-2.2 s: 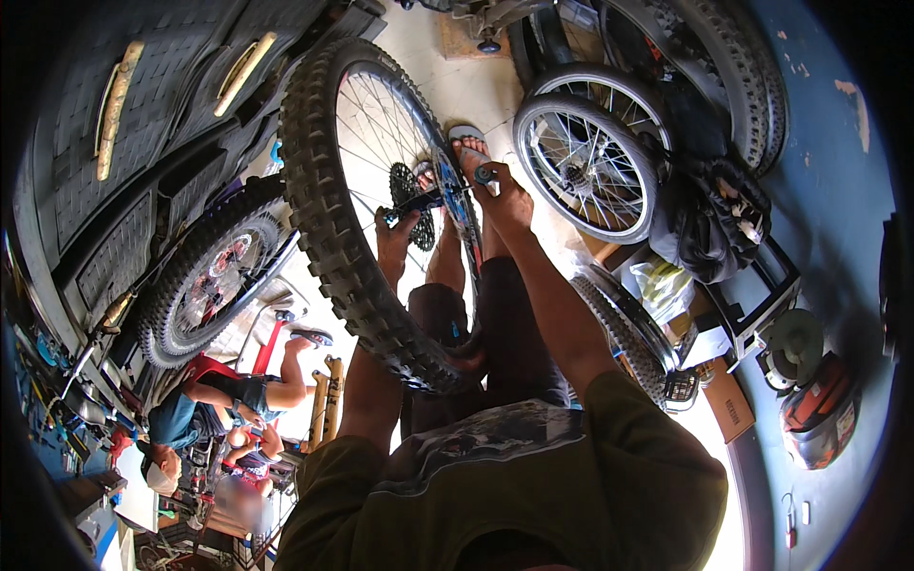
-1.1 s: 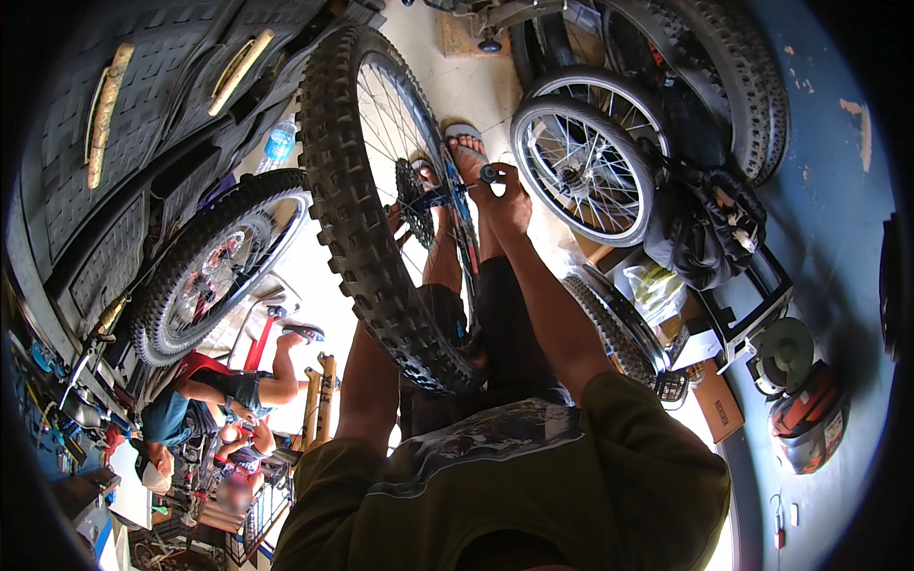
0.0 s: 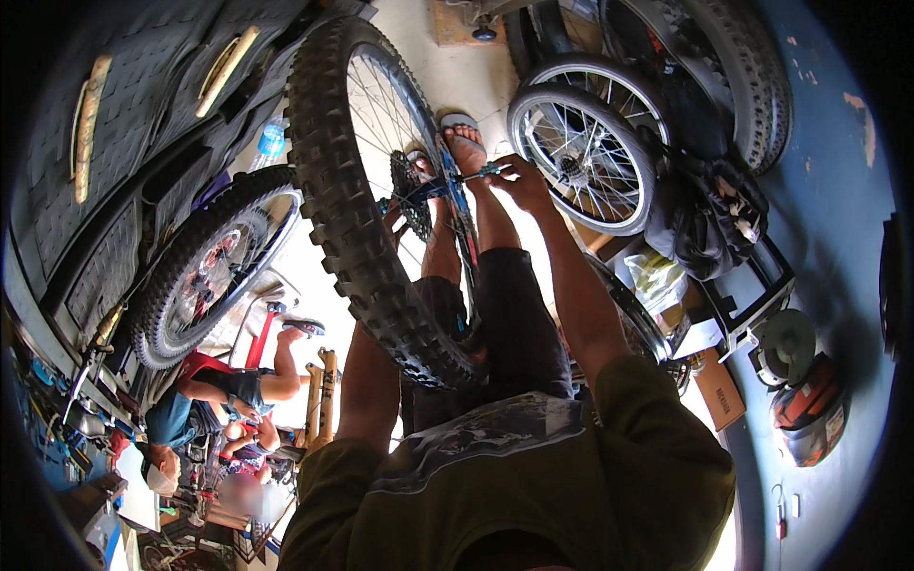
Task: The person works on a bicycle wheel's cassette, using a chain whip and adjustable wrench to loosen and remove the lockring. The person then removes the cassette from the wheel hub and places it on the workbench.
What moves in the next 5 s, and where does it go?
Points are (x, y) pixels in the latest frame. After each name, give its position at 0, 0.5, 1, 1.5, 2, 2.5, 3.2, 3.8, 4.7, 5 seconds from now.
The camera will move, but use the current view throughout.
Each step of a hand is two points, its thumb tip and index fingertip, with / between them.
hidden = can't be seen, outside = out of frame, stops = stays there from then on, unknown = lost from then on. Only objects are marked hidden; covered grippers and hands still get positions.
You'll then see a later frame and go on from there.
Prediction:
knobby-tire bicycle wheel with cassette: (386, 200) (377, 201) (378, 202) (409, 193) (446, 170) (458, 165) (442, 175) (392, 200) stops
small round metal adapter: (490, 170) (487, 168) (493, 162) (557, 79) hidden hidden hidden hidden hidden hidden
left hand: (399, 227)/(394, 202) (400, 227)/(385, 202) (401, 223)/(388, 202) (408, 218)/(400, 201) (416, 186)/(412, 187) (426, 182)/(411, 182) (409, 182)/(412, 187) (390, 208)/(395, 196) (391, 217)/(389, 207) (392, 219)/(390, 209)
right hand: (483, 182)/(494, 166) (479, 176)/(483, 165) (491, 163)/(485, 156) (547, 106)/(544, 67) unknown

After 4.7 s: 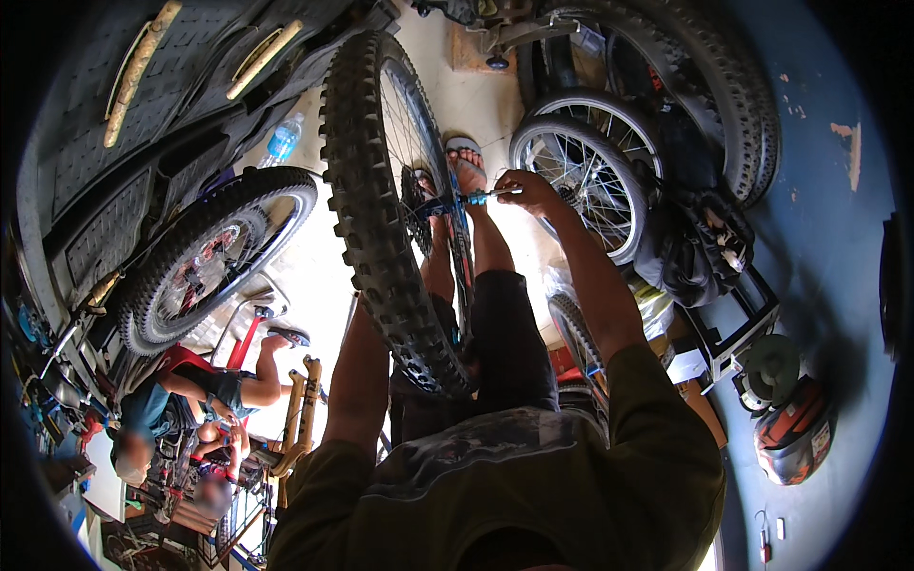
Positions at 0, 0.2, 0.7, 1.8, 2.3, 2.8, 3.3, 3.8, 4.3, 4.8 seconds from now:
left hand: (393, 229)/(391, 219) (393, 231)/(392, 221) (394, 229)/(394, 220) (392, 227)/(394, 220) (390, 226)/(393, 220) (389, 227)/(392, 222) (389, 224)/(393, 221) (392, 227)/(396, 224) (387, 221)/(393, 219) (382, 212)/(388, 210)

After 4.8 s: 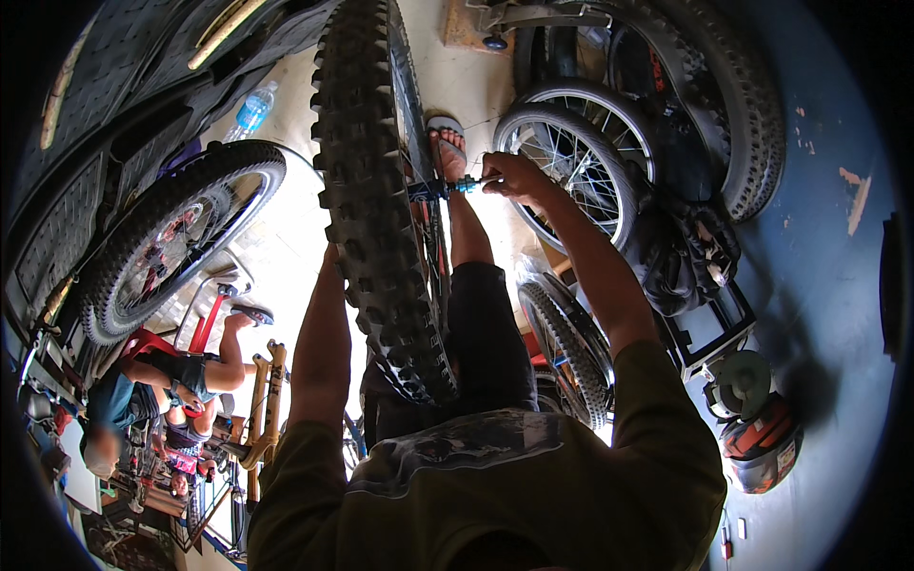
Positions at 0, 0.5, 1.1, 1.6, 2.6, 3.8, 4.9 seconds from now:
knobby-tire bicycle wheel with cassette: (384, 197) (383, 198) (382, 199) (385, 202) (401, 197) (397, 170) (422, 178)
silver hex key: (488, 180) (486, 182) (487, 181) (488, 181) (490, 184) (502, 174) (505, 168)
right hand: (482, 191)/(488, 176) (479, 185)/(484, 181) (478, 184)/(480, 181) (477, 196)/(482, 192) (479, 194)/(486, 154) (527, 197)/(533, 178) (533, 191)/(540, 173)

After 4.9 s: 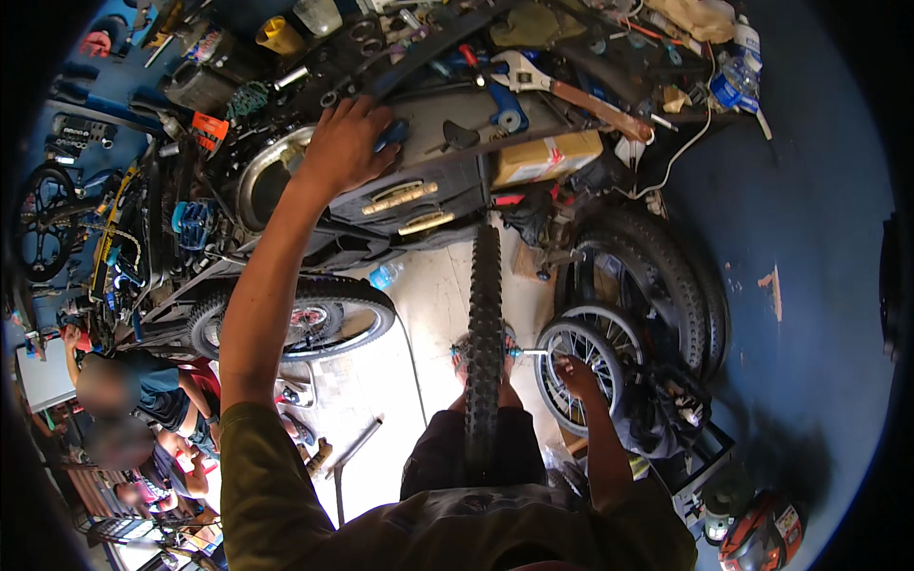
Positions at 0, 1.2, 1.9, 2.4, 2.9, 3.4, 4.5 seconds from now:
knobby-tire bicycle wheel with cassette: (486, 351) (505, 359) (506, 364) (494, 369) (479, 369) (506, 371) (519, 370)
blue T-handle hex wrench: (388, 137) (419, 352) (429, 361) stops
left hand: (386, 149)/(382, 123) (428, 350)/(426, 347) (436, 358)/(437, 359) (428, 348)/(431, 364) (426, 344)/(429, 337) (424, 310)/(435, 322) (406, 373)/(432, 405)
right hand: (553, 367)/(559, 358) (535, 363)/(537, 349) (530, 367)/(531, 357) (522, 375)/(526, 361) (528, 372)/(532, 372) (535, 371)/(538, 370) (534, 375)/(541, 371)

